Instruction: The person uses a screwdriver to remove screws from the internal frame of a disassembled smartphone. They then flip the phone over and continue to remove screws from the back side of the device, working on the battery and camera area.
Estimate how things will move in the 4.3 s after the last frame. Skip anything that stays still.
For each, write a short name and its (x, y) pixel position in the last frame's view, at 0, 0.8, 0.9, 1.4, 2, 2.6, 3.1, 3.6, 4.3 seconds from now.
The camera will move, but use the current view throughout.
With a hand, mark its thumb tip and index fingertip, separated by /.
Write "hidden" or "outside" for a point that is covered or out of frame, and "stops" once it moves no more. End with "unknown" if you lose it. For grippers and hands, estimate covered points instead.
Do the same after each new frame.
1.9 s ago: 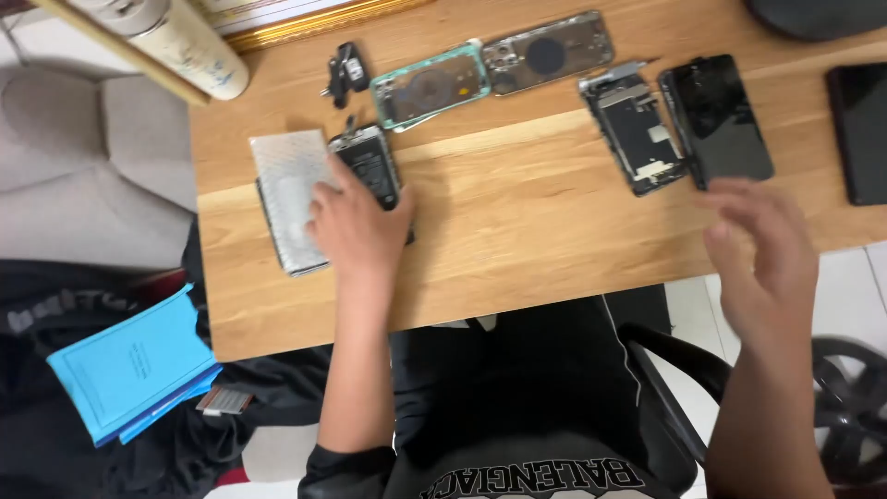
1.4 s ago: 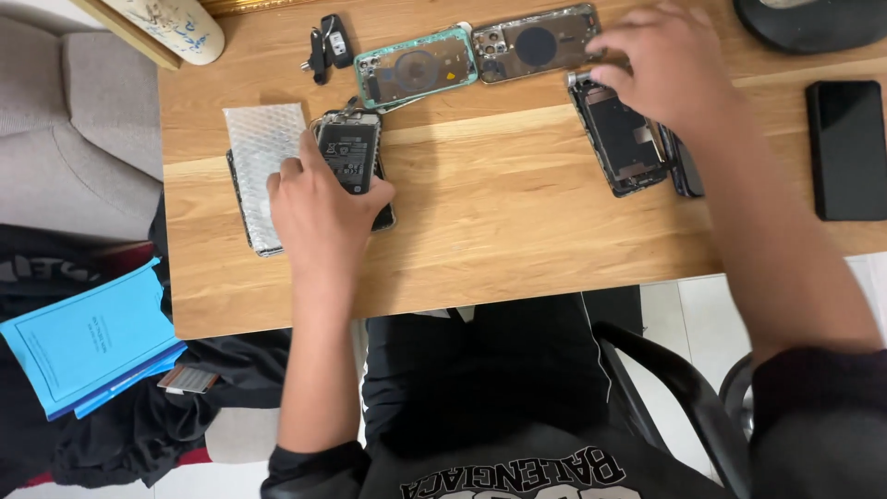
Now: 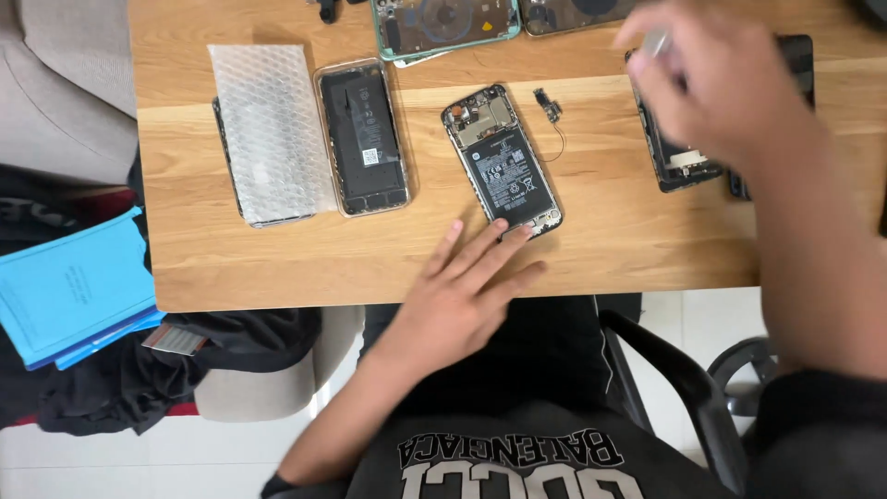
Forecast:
gray precision screwdriver: (656, 46) (602, 108) (608, 81) (621, 68) (631, 67) (590, 48) (547, 53) (691, 153) (587, 214)
small circuit board with thin wire: (547, 105) (585, 90) (590, 88) (611, 79) (617, 72) hidden hidden (559, 61) (559, 61)
left hand: (508, 303)/(544, 269) (501, 265)/(512, 230) (501, 265)/(512, 228) (501, 265)/(512, 230) (502, 264)/(513, 229) (499, 265)/(511, 228) (498, 268)/(508, 228) (455, 241)/(449, 223) (497, 244)/(497, 221)
right hand: (644, 68)/(626, 44) (627, 88)/(604, 110) (632, 70)/(610, 82) (599, 89)/(614, 70) (606, 84)/(609, 73) (568, 93)/(592, 80) (553, 85)/(555, 75) (709, 190)/(664, 202) (591, 232)/(628, 229)

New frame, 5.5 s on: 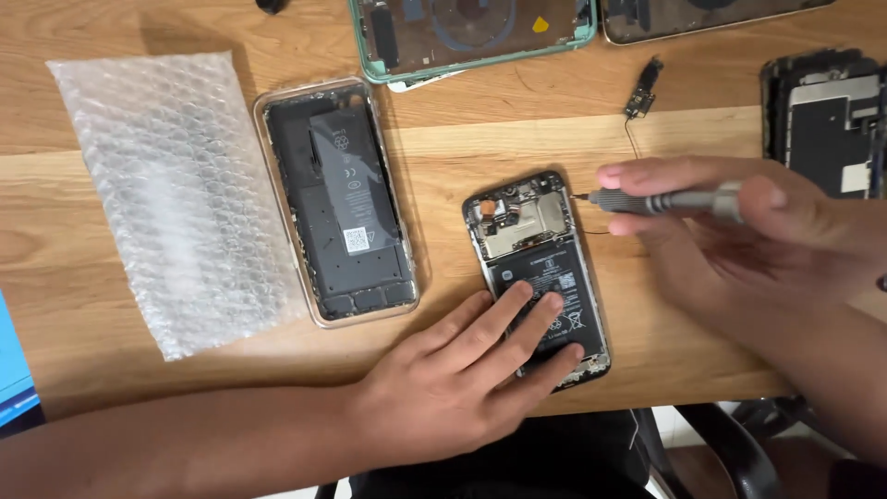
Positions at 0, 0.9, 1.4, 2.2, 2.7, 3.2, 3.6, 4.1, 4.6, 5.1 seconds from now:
gray precision screwdriver: (665, 202) (654, 178) (648, 173) (686, 195) (865, 173) (733, 343) (680, 402) (751, 381) (782, 244) (688, 218)
left hand: (538, 390)/(581, 347) (532, 376)/(569, 338) (527, 370)/(569, 339) (517, 390)/(522, 380) (522, 371)/(530, 358) (516, 359)/(528, 359) (506, 368)/(514, 355) (521, 368)/(531, 352) (514, 387)/(561, 326) (521, 387)/(552, 340)
right hand: (745, 194)/(641, 191) (655, 218)/(651, 167) (614, 190)/(702, 133) (630, 222)/(659, 194) outside/(847, 152) (730, 349)/(734, 330) (773, 440)/(664, 393) (713, 372)/(813, 393) (742, 259)/(743, 228) (668, 236)/(662, 219)

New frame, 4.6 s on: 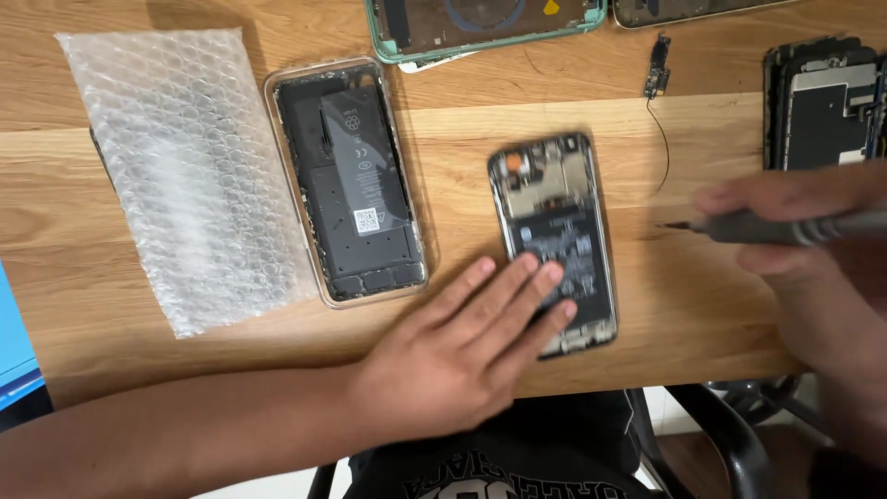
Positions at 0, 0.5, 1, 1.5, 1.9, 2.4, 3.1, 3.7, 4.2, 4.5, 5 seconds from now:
opened phone with black battery: (553, 244) (551, 268) (556, 274) (555, 269) (557, 277) (557, 277) (561, 266) (548, 244) (550, 235) stops
gray precision screwdriver: (790, 229) (699, 202) (699, 239) (727, 251) (717, 265) (696, 288) (615, 358) outside outside outside (855, 296)
black glass phone screen: outside outside outside outside outside outside outside outside outside outside (803, 199)
left hand: (525, 366)/(573, 307) (534, 364)/(564, 319) (513, 300)/(536, 259) (520, 329)/(540, 287) (509, 334)/(532, 294) (514, 336)/(541, 296) (550, 365)/(584, 337) (533, 352)/(591, 316) (539, 367)/(566, 336) (537, 363)/(556, 339) (540, 356)/(537, 349)
right hand: (750, 243)/(752, 213) (679, 220)/(673, 203) (662, 255)/(672, 239) (687, 262)/(705, 250) (706, 273)/(686, 265) (713, 311)/(664, 281) (590, 409)/(592, 341) outside/(820, 466) outside (876, 202)/outside (754, 288)/(858, 222)

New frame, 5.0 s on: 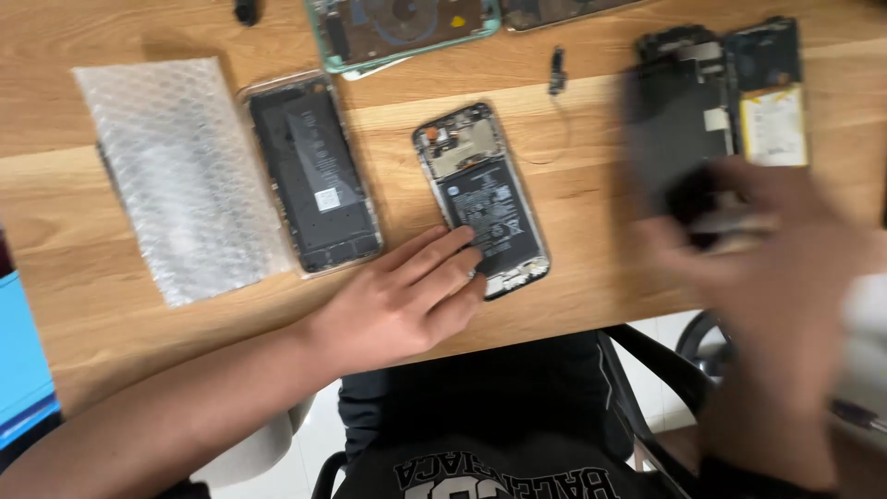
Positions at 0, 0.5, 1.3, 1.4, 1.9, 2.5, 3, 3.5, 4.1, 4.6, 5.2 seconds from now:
gray precision screwdriver: (728, 222) (521, 264) (813, 171) (820, 162) (844, 289) (648, 277) (593, 281) (572, 279) (572, 279) (624, 300) (690, 278)
black glass phone screen: (675, 152) (484, 189) (475, 174) (468, 168) (474, 197) (477, 185) (569, 138) (807, 115) (783, 104) (742, 99) (742, 99)
opened phone with yellow-edged white battery: (769, 104) (769, 104) (781, 103) (786, 99) (754, 208) (606, 211) (582, 269) (548, 251) (539, 221) (531, 250) (514, 209)
left hand: (480, 292)/(476, 286) (489, 297)/(464, 291) (531, 286)/(546, 253) (520, 285)/(536, 254) (477, 325)/(532, 162) (483, 305)/(522, 113) (582, 296)/(646, 5) (776, 187)/(821, 69) (767, 178)/(792, 38) unknown
right hand: (656, 229)/(719, 165) (463, 255)/(545, 202) (755, 168)/(818, 199) (757, 166)/(817, 186) (740, 272)/(772, 240) (583, 272)/(664, 233) (533, 278)/(617, 247) (512, 280)/(593, 225) (512, 273)/(593, 237) (549, 291)/(599, 255) (716, 280)/(739, 281)

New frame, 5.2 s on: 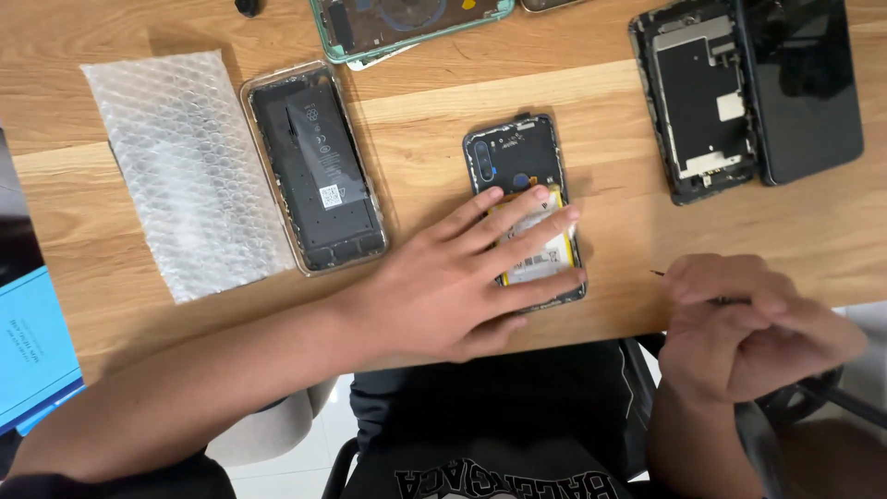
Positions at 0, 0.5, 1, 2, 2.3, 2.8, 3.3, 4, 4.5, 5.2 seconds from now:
gray precision screwdriver: (721, 295) (679, 265) (629, 182) (573, 144) (572, 149) (537, 163) (525, 143) (524, 130) (518, 132) (524, 141)
opened phone with yellow-edged white battery: (525, 211) (507, 239) (500, 247) (477, 229) stops
left hand: (527, 317)/(580, 276) (520, 333)/(556, 290) (499, 337)/(533, 282) (481, 313)/(513, 265) (480, 312)/(511, 265) (480, 324)/(516, 274) (480, 320)/(518, 265) (482, 315)/(518, 265) (485, 322)/(523, 263) (515, 324)/(510, 194)
right hand: (752, 300)/(779, 304) (662, 276)/(739, 268) (573, 207)/(582, 185) (541, 159)/(539, 146) (549, 167)/(542, 149) (503, 198)/(528, 174) (537, 148)/(533, 112) (527, 146)/(539, 93) (514, 166)/(530, 105) (533, 167)/(537, 119)

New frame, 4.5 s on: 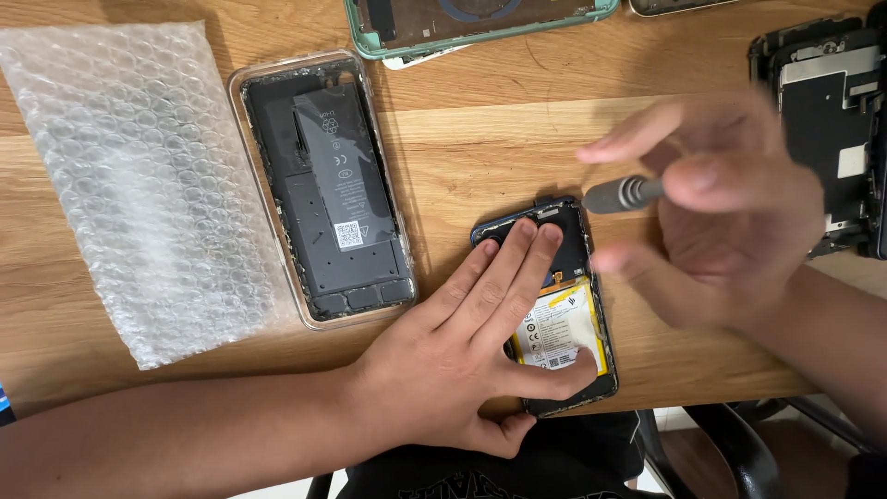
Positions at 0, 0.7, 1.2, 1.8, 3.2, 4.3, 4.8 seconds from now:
gray precision screwdriver: (633, 193) (637, 204) (643, 192) (631, 231) (645, 211) (648, 214) (640, 226)
left hand: (533, 401)/(596, 344) (566, 401)/(584, 251) (567, 400)/(584, 250) (567, 403)/(582, 250) (568, 398)/(583, 251) (574, 391)/(578, 258) (573, 392)/(579, 258)
right hand: (605, 225)/(683, 173) (628, 226)/(688, 194) (592, 245)/(699, 173) (625, 273)/(652, 262) (641, 215)/(695, 207) (625, 204)/(693, 209) (645, 242)/(688, 245)

